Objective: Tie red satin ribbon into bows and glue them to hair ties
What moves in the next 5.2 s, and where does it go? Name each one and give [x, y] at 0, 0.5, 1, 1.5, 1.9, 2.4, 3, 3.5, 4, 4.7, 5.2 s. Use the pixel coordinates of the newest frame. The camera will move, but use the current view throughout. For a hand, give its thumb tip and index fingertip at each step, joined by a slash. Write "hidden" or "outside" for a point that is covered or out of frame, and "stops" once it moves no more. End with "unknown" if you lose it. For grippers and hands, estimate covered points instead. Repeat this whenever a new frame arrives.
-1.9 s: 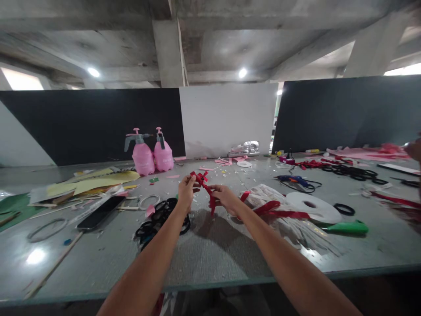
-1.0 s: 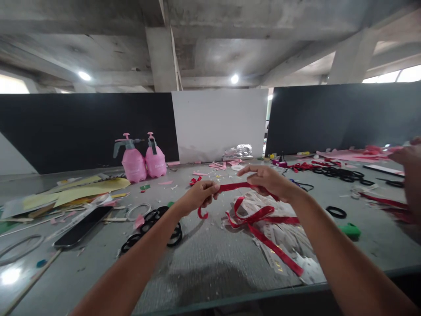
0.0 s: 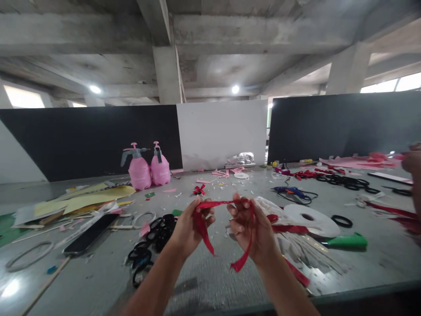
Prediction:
red satin ribbon strip: [224, 204] [217, 227] [222, 238] [212, 238] [216, 241] [218, 239] [221, 244] [218, 239] [217, 242] [218, 242] [218, 229]
left hand: [201, 198]/[202, 207] [208, 209]/[211, 217] [210, 221]/[212, 215] [198, 216]/[199, 221] [221, 240]/[213, 209] [215, 234]/[207, 211] [200, 230]/[204, 231] [221, 235]/[216, 220] [220, 246]/[214, 217] [217, 229]/[214, 211] [210, 231]/[214, 227]
right hand: [250, 199]/[245, 208] [228, 212]/[226, 212] [234, 220]/[232, 225] [228, 226]/[226, 231] [218, 232]/[218, 236] [225, 228]/[225, 233] [243, 221]/[239, 230] [222, 237]/[223, 241] [223, 225]/[225, 230] [221, 237]/[217, 242] [223, 227]/[219, 228]

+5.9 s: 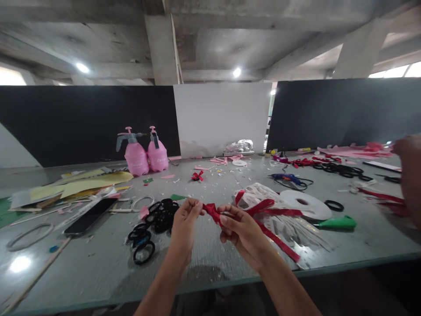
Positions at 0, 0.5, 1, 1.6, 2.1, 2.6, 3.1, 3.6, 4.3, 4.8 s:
red satin ribbon strip: [212, 212] [215, 212] [217, 218] [217, 225] [218, 222] [218, 234] [222, 220] [225, 223] [220, 227] [226, 230]
left hand: [202, 203]/[202, 210] [206, 202]/[204, 208] [218, 216]/[218, 215] [221, 221]/[219, 221] [223, 233]/[221, 238] [209, 220]/[207, 218] [221, 228]/[209, 210] [222, 219]/[223, 221] [217, 216]/[213, 223] [226, 229]/[223, 231]
right hand: [222, 216]/[219, 211] [221, 211]/[216, 216] [218, 209]/[221, 220] [223, 215]/[223, 222] [220, 217]/[219, 222] [228, 217]/[225, 220] [228, 215]/[229, 214] [231, 218]/[227, 220] [223, 225]/[222, 224] [230, 227]/[227, 216]

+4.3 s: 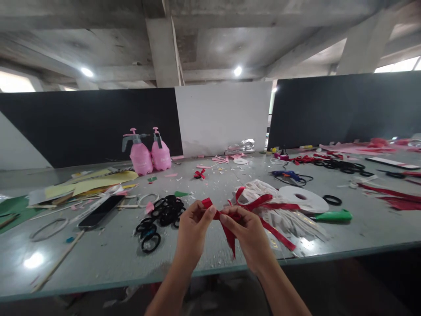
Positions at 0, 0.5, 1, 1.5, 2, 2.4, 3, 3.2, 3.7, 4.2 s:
left hand: [215, 206]/[212, 213] [223, 217]/[221, 220] [221, 215]/[218, 218] [214, 213]/[213, 216] [207, 210]/[209, 219] [212, 214]/[212, 220] [212, 218]/[212, 217] [214, 216]/[211, 206] [213, 218]/[213, 218] [215, 212]/[220, 209]
right hand: [220, 214]/[221, 214] [227, 215]/[225, 207] [228, 213]/[228, 215] [220, 225]/[220, 214] [223, 220]/[225, 229] [228, 214]/[227, 222] [228, 212]/[228, 219] [227, 214]/[228, 222] [223, 220]/[221, 221] [219, 226]/[213, 213]

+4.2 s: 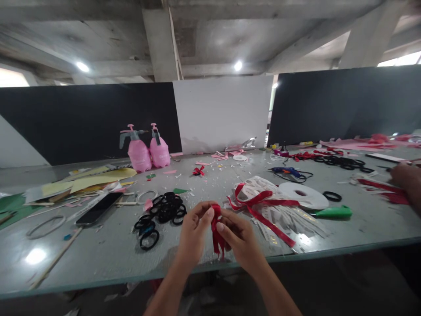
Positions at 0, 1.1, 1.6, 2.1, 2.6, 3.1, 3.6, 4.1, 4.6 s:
red satin ribbon strip: [216, 218] [218, 195] [218, 198] [218, 203] [211, 209] [212, 214] [209, 220] [209, 214] [213, 214]
left hand: [214, 211]/[219, 207] [217, 189]/[216, 191] [219, 195]/[218, 192] [219, 200]/[221, 196] [212, 204]/[214, 210] [215, 212]/[212, 214] [213, 218]/[213, 218] [212, 212]/[207, 197] [207, 206]/[210, 219]
right hand: [217, 225]/[211, 211] [223, 212]/[220, 194] [225, 203]/[216, 199] [220, 212]/[219, 206] [222, 233]/[211, 211] [215, 224]/[210, 218] [215, 227]/[212, 226] [212, 218]/[209, 215] [223, 204]/[222, 208]

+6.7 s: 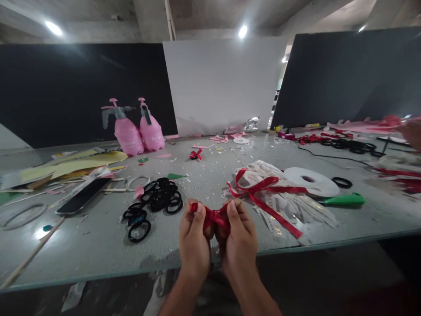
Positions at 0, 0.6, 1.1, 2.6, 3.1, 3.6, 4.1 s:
left hand: [202, 206]/[203, 217] [200, 203]/[201, 224] [201, 204]/[201, 218] [208, 225]/[213, 214] [223, 231]/[223, 202] [214, 211]/[213, 204] [212, 211]/[211, 215]
right hand: [231, 202]/[228, 212] [232, 203]/[225, 216] [216, 212]/[217, 223] [225, 211]/[227, 222] [222, 222]/[222, 228] [223, 207]/[224, 216] [219, 215]/[217, 219]

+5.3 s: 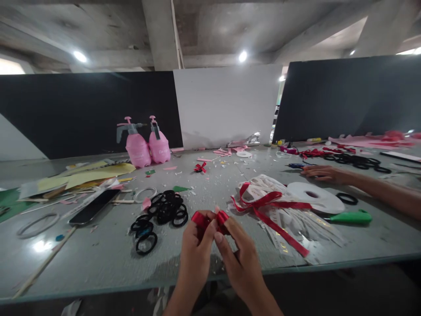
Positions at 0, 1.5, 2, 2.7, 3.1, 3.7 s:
red satin ribbon strip: [213, 222] [215, 234] [218, 231] [212, 219] [221, 209] [229, 205]
left hand: [214, 221]/[215, 217] [215, 245]/[197, 204] [213, 248]/[202, 208] [206, 220]/[201, 204] [217, 233]/[210, 211] [209, 192]/[219, 195]
right hand: [217, 235]/[213, 218] [223, 240]/[221, 208] [231, 246]/[221, 206] [219, 226]/[217, 221] [226, 210]/[229, 219] [234, 202]/[235, 211]

